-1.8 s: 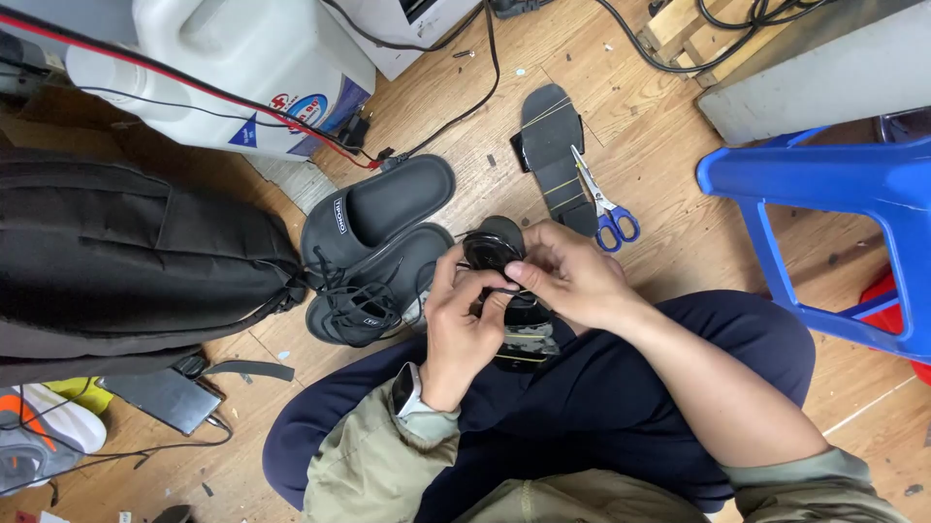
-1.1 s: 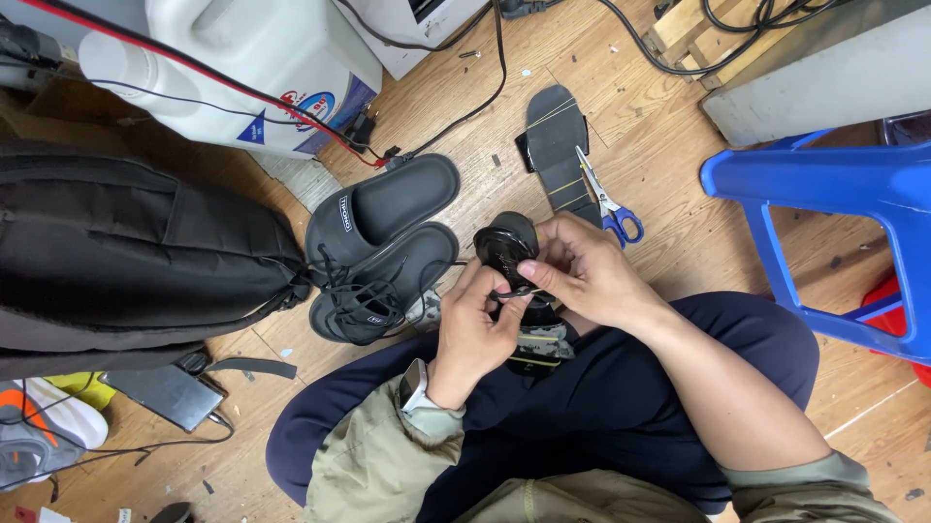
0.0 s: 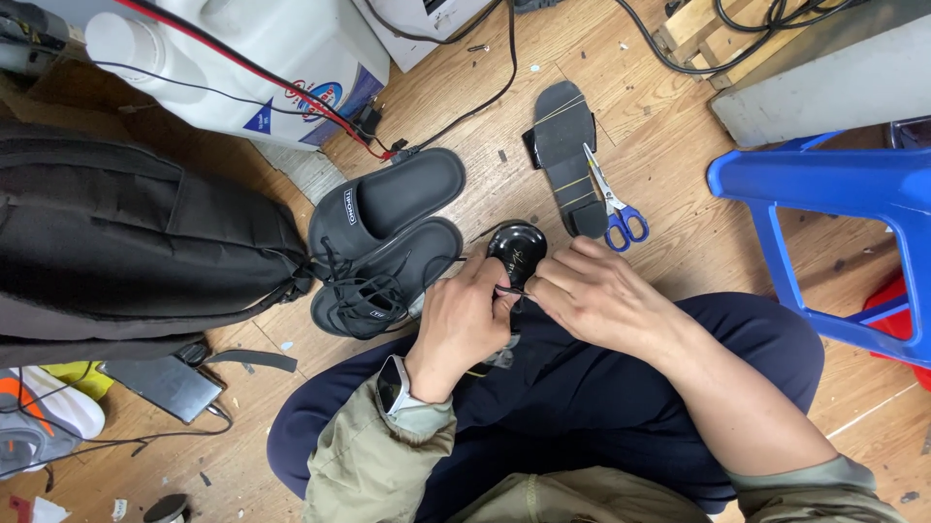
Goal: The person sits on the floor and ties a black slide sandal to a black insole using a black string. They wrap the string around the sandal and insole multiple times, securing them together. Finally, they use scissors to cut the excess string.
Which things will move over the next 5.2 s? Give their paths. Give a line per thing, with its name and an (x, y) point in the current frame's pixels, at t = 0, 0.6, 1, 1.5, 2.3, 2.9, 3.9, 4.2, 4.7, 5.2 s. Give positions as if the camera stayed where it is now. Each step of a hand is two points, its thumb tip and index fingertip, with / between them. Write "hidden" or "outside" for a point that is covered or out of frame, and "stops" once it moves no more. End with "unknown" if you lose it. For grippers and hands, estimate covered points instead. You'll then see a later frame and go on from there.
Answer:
black heeled sandal with patterned strap: (506, 298) (504, 296) (471, 268) (446, 270) (424, 275) (448, 281) (490, 288) (498, 300) (493, 293) (455, 272)
black string: (511, 292) (508, 290) (526, 268) (531, 258) (509, 238) (506, 236) (485, 274) (489, 277) (487, 283) (493, 279)
left hand: (511, 296)/(499, 296) (509, 290)/(496, 288) (478, 268)/(471, 268) (446, 259)/(434, 247) (420, 256)/(411, 254) (452, 261)/(444, 260) (490, 277)/(482, 274) (498, 272)/(487, 282) (495, 275)/(482, 285) (464, 264)/(454, 265)
right hand: (528, 290)/(551, 298) (531, 306)/(536, 308) (589, 277)/(623, 299) (638, 263)/(656, 287) (606, 214)/(612, 222) (580, 173)/(587, 145) (500, 265)/(507, 266) (508, 274)/(519, 278) (509, 277)/(508, 286) (530, 326)/(558, 341)

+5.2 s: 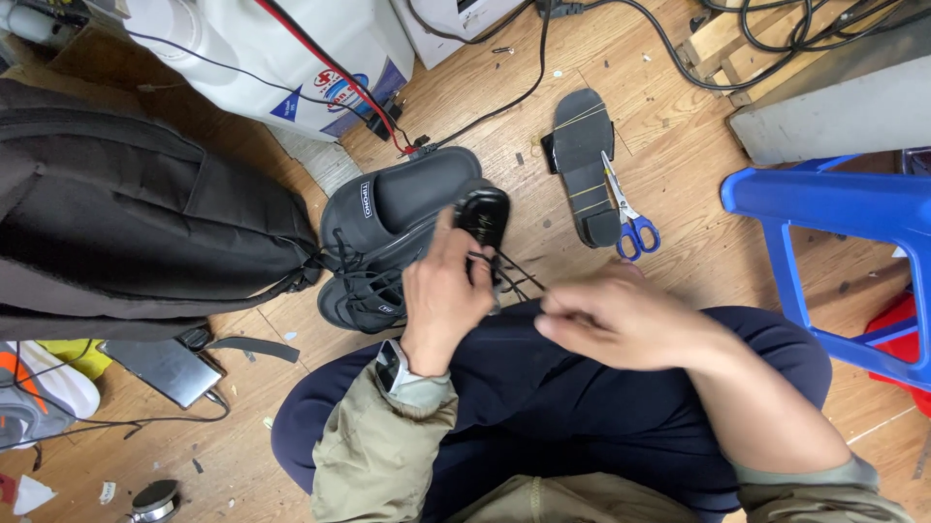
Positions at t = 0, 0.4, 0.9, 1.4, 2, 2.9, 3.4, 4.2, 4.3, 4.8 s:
black heeled sandal with patterned strap: (474, 264) (468, 260) (475, 259) (516, 294) (517, 306) (512, 297) (522, 303) (511, 311) (509, 317) (509, 323)
black string: (515, 273) (569, 295) (564, 302) (513, 272) (513, 278) (528, 290) (532, 286) (542, 280) (551, 279) (563, 250)
left hand: (484, 258)/(474, 257) (471, 256)/(463, 254) (465, 272)/(462, 253) (503, 289)/(510, 275) (524, 276)/(512, 282) (524, 278)/(509, 282) (518, 290)/(514, 283) (515, 287)/(510, 284) (511, 291)/(509, 287) (533, 300)/(511, 295)
right hand: (552, 321)/(579, 337) (673, 419)/(691, 411) (677, 358)/(739, 372) (540, 268)/(531, 270) (540, 282)/(539, 280) (558, 304)/(576, 311) (555, 277)/(565, 299) (589, 270)/(590, 286) (599, 270)/(595, 285) (591, 240)/(581, 251)

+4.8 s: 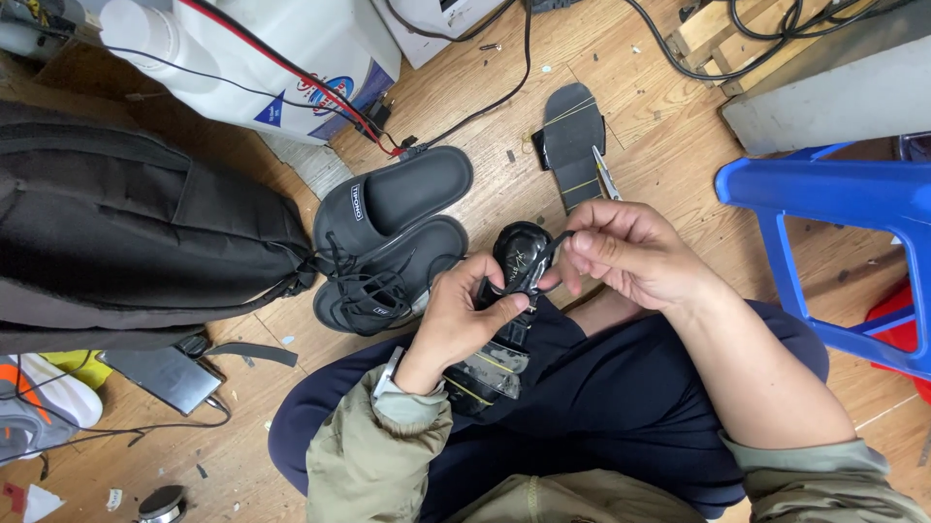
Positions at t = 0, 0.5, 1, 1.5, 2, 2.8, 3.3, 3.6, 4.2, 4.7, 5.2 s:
black heeled sandal with patterned strap: (500, 323) (495, 331) (495, 336) (494, 337) (488, 328) (488, 337) (473, 340) (477, 340) (490, 342) (516, 335) (515, 326)
black string: (550, 248) (530, 260) (526, 253) (548, 246) (519, 259) (517, 270) (554, 243) (506, 269) (540, 245) (518, 279) (520, 283)
left hand: (524, 299)/(501, 295) (521, 300)/(494, 297) (524, 305)/(494, 300) (528, 306)/(497, 298) (516, 296)/(488, 293) (518, 299)/(485, 296) (494, 307)/(461, 306) (507, 300)/(474, 301) (511, 295)/(485, 299) (505, 307)/(508, 300) (501, 303)/(504, 295)
right hand: (576, 237)/(566, 248) (561, 268)/(551, 257) (539, 278)/(534, 287) (581, 205)/(585, 220) (548, 269)/(533, 272) (546, 266)/(541, 263) (653, 153)/(657, 165) (552, 274)/(544, 265) (606, 209)/(609, 178) (533, 263)/(532, 262) (532, 284)/(525, 285)

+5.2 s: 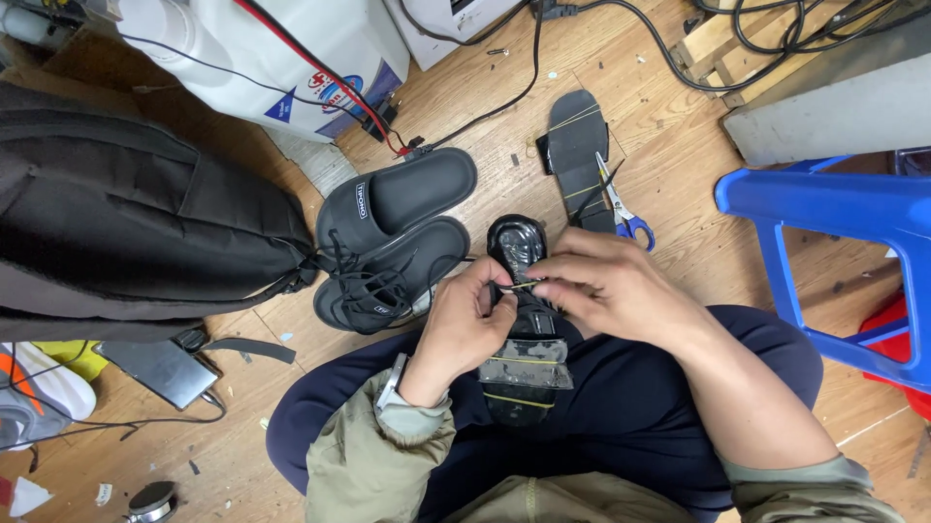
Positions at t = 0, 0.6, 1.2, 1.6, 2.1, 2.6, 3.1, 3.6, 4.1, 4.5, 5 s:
black heeled sandal with patterned strap: (524, 325) (522, 329) (523, 315) (525, 308) (520, 334) (509, 327) (517, 338) (506, 338) (513, 338) (496, 335) (499, 337)
black string: (529, 283) (525, 288) (523, 289) (528, 302) (532, 304) (540, 293) (554, 289) (546, 251) (557, 251) (531, 289) (530, 289)
left hand: (509, 302)/(512, 294) (525, 290)/(513, 296) (534, 288)/(511, 291) (537, 292)/(517, 298) (531, 307)/(521, 304) (518, 300)/(505, 298) (533, 301)/(505, 305) (528, 311)/(500, 306) (532, 321)/(512, 313) (509, 298)/(493, 300) (516, 304)/(496, 304)
right hand: (543, 284)/(536, 285) (539, 280)/(545, 294) (544, 289)/(527, 285) (551, 302)/(526, 291) (562, 312)/(566, 303) (571, 297)/(590, 317) (595, 279)/(591, 296) (657, 275)/(556, 235) (639, 223)/(595, 195) (563, 311)/(553, 306) (555, 263)/(558, 264)

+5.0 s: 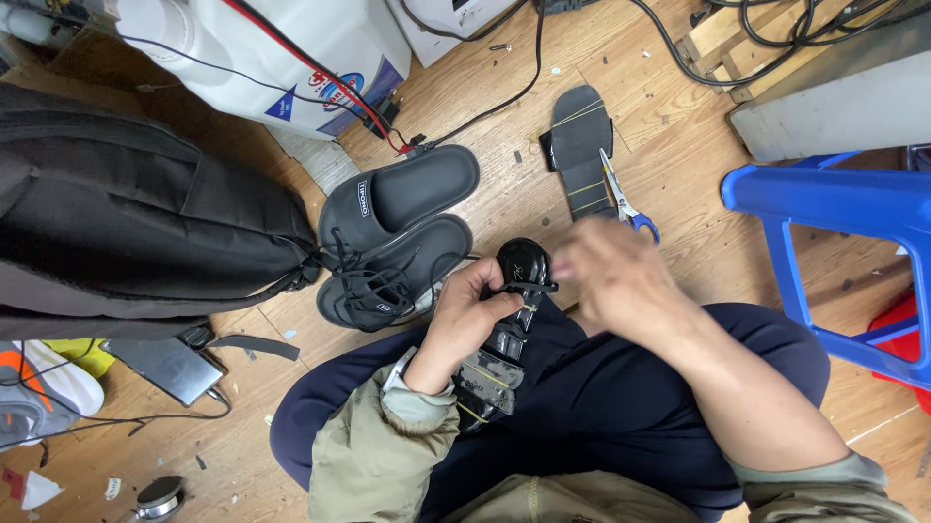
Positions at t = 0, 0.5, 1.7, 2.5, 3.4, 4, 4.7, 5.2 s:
black heeled sandal with patterned strap: (502, 334) (500, 337) (502, 339) (530, 330) (526, 311) (506, 291) (527, 297) (533, 325)
black string: (534, 286) (554, 246) (558, 230) (524, 289) (512, 271) (582, 245) (525, 269) (525, 290)
left hand: (519, 301)/(499, 301) (520, 296)/(502, 298) (517, 301)/(498, 304) (530, 300)/(523, 297) (514, 282)/(515, 280) (474, 264)/(475, 257) (509, 277)/(513, 274) (533, 290)/(533, 291)
right hand: (560, 261)/(562, 262) (606, 216)/(597, 204) (642, 196)/(648, 193) (526, 298)/(536, 282) (522, 278)/(525, 281) (726, 243)/(715, 253) (559, 271)/(547, 262) (556, 295)/(557, 297)

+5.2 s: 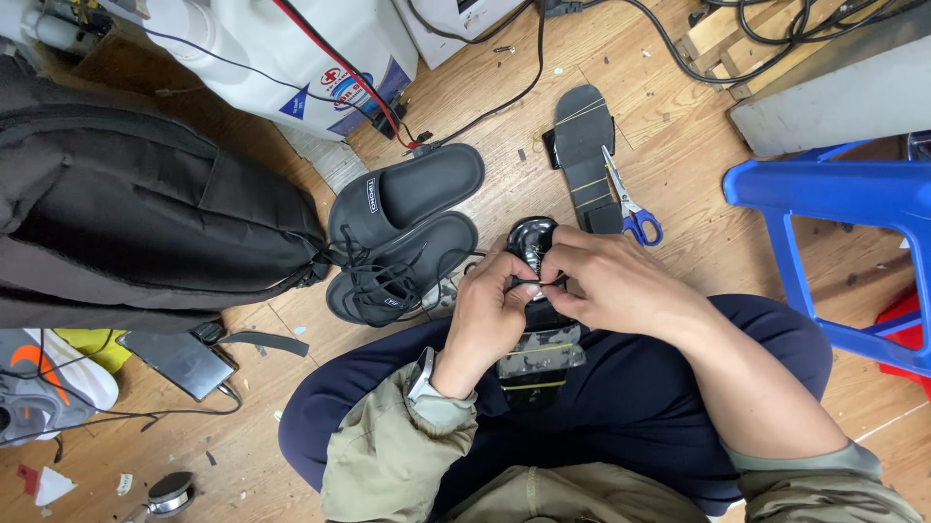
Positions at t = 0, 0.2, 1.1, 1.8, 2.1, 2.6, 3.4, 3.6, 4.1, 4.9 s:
black heeled sandal with patterned strap: (537, 317) (543, 321) (540, 312) (533, 300) (495, 276) (489, 270) (522, 297) (526, 304) stops
black string: (528, 282) (531, 287) (543, 294) (536, 286) (538, 272) (575, 280) (515, 268) (517, 267) (524, 277) (533, 286)
left hand: (536, 282)/(537, 283) (538, 286)/(538, 289) (547, 302)/(536, 291) (532, 294)/(531, 283) (497, 267)/(498, 257) (484, 263)/(480, 252) (506, 277)/(515, 266) (515, 274)/(521, 265) (529, 268)/(515, 272) (543, 282)/(529, 279)
right hand: (559, 287)/(560, 289) (568, 288)/(570, 290) (562, 299)/(579, 303) (550, 288)/(566, 292) (572, 315)/(631, 334) (667, 409)/(703, 404) (536, 262)/(537, 265) (540, 261)/(540, 264) (546, 282)/(546, 283) (557, 290)/(549, 293)

